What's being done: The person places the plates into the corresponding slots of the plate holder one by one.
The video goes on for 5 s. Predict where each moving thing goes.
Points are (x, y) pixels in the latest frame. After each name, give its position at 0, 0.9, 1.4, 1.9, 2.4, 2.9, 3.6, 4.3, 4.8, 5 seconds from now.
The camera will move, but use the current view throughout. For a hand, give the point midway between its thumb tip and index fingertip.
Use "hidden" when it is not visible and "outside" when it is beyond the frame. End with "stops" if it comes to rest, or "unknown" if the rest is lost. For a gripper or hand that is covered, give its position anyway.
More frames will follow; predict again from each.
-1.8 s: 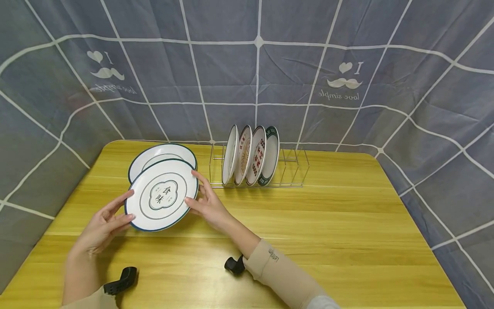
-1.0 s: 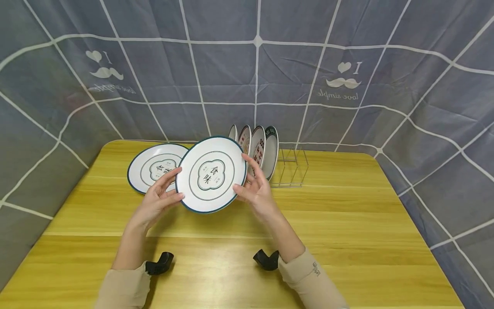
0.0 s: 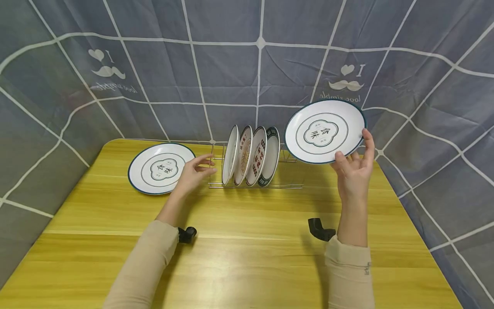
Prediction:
white plate with blue rim: (324, 132) (288, 147) (282, 158) stops
left hand: (212, 163) (213, 162) (213, 163) (212, 163) (210, 163) (172, 162) (124, 172) (130, 176) (135, 178) (132, 174)
right hand: (346, 141) (292, 152) (283, 160) (282, 163) (288, 158) (251, 162) (193, 171) (184, 173) (180, 176) (176, 174)

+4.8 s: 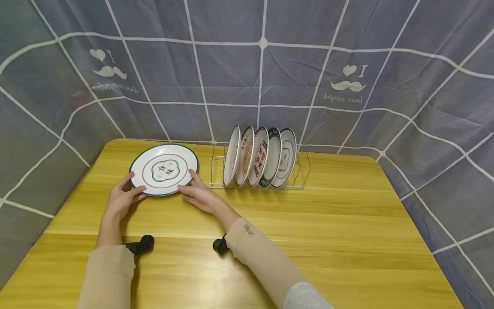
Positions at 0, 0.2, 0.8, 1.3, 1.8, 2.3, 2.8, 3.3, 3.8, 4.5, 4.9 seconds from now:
large white plate with blue rim: (164, 170) (162, 163) (178, 151) (211, 139) (276, 122) (342, 120) (329, 140) (309, 146) (300, 154) stops
left hand: (136, 179) (133, 174) (145, 161) (177, 153) (203, 156) (211, 165) stops
right hand: (181, 177) (177, 175) (196, 155) (230, 146) (300, 132) (363, 133) (339, 149) (310, 154) (297, 162) (298, 164) (290, 167)

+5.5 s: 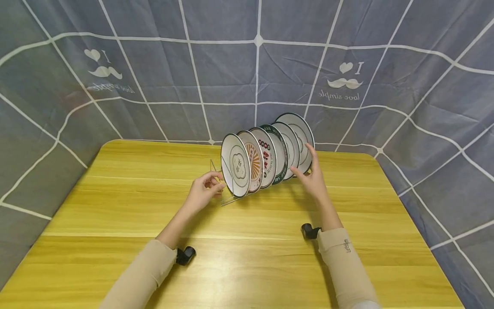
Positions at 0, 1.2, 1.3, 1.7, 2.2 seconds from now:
white plate with blue rim: (288, 150) (287, 149) (287, 149) (286, 149) (276, 145)
large white plate with blue rim: (297, 143) (294, 142) (294, 142) (294, 142) (281, 137)
left hand: (222, 183) (217, 168) (217, 169) (218, 173) (227, 193)
right hand: (296, 156) (238, 190) (234, 190) (233, 190) (250, 206)

